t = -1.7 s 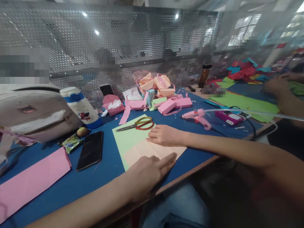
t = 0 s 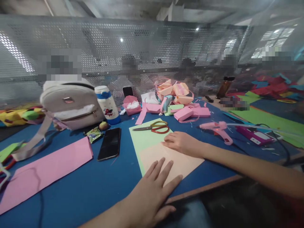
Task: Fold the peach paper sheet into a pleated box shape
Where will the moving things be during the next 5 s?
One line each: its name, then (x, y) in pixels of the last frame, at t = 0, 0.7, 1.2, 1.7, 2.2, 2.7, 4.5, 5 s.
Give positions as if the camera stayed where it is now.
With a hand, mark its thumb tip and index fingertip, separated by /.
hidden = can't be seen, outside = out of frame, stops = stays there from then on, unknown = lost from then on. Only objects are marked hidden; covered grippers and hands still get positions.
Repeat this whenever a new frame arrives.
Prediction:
peach paper sheet: (170, 163) (167, 160) (169, 162) (171, 160) (171, 159) (171, 159) (162, 156) (165, 155)
left hand: (171, 209)/(183, 177) (176, 215)/(184, 178) (172, 205)/(185, 179) (171, 195)/(181, 178) (169, 186)/(172, 168) (167, 186)/(178, 177) unknown
right hand: (169, 147)/(162, 145) (159, 166)/(147, 151) (178, 155)/(176, 139) (158, 137)/(157, 139) (145, 139)/(146, 140) (144, 141)/(145, 144) (197, 194)/(190, 161) (161, 183)/(147, 163)

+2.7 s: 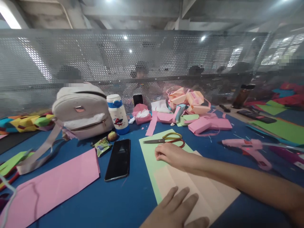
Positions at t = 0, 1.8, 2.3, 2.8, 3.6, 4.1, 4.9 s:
peach paper sheet: (196, 187) (182, 181) (189, 182) (184, 185) (203, 193) (195, 191) (194, 193)
right hand: (158, 158)/(159, 161) outside/(223, 192) outside/(167, 193) (164, 192)/(153, 164) (166, 171)/(163, 162) (166, 174)/(165, 168) (164, 170)/(164, 167)

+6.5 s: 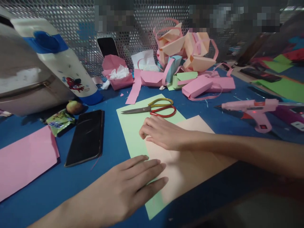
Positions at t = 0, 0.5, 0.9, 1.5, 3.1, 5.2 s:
peach paper sheet: (186, 158) (187, 158) (188, 157) (186, 151) (182, 156) (169, 155)
left hand: (147, 189)/(168, 181) (151, 217)/(175, 199) (165, 189)/(196, 185) (205, 170)/(234, 164) unknown

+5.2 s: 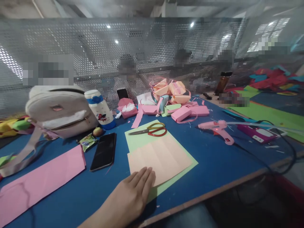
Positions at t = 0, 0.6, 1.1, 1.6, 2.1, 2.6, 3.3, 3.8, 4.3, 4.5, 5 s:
peach paper sheet: (159, 161) (158, 163) (157, 157) stops
left hand: (144, 187)/(156, 175) (138, 189)/(152, 177) (144, 184)/(154, 174) (147, 185)/(152, 181) (150, 172)/(153, 179) (149, 171)/(151, 172) (143, 189)/(155, 182) (144, 193)/(155, 183) (144, 192)/(156, 181) (145, 192)/(156, 182) (147, 190)/(154, 185)

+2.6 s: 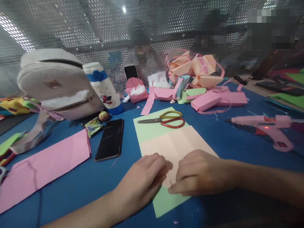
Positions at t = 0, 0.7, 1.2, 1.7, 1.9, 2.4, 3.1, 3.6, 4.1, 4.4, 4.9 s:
left hand: (164, 172)/(167, 174) (157, 202)/(171, 189) (156, 198)/(170, 188) (159, 206)/(174, 190) (160, 205)/(174, 190) (163, 203)/(170, 192) (155, 203)/(159, 184) (142, 196)/(149, 184) (150, 222)/(167, 185) stops
right hand: (180, 191)/(174, 192) (179, 196)/(175, 191) (176, 192)/(175, 190) (180, 199)/(176, 195) (178, 195)/(177, 194) (179, 201)/(179, 195) (179, 202)/(175, 196) (179, 202)/(176, 197) (179, 202)/(176, 197) (180, 201)/(176, 196) (179, 204)/(175, 198)

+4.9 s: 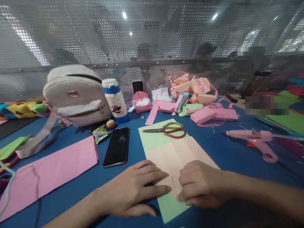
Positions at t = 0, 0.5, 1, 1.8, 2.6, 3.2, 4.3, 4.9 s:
left hand: (162, 223)/(174, 190) (162, 227)/(174, 192) (162, 225)/(172, 191) outside/(174, 196) (160, 206)/(163, 192) (156, 199)/(163, 185) (185, 204)/(186, 197) (175, 193)/(174, 191)
right hand: (187, 206)/(182, 203) (186, 206)/(181, 203) (186, 206)/(181, 203) (196, 212)/(182, 204) (192, 209)/(179, 203) (192, 209)/(180, 204) (213, 180)/(203, 177) (195, 193)/(186, 185)

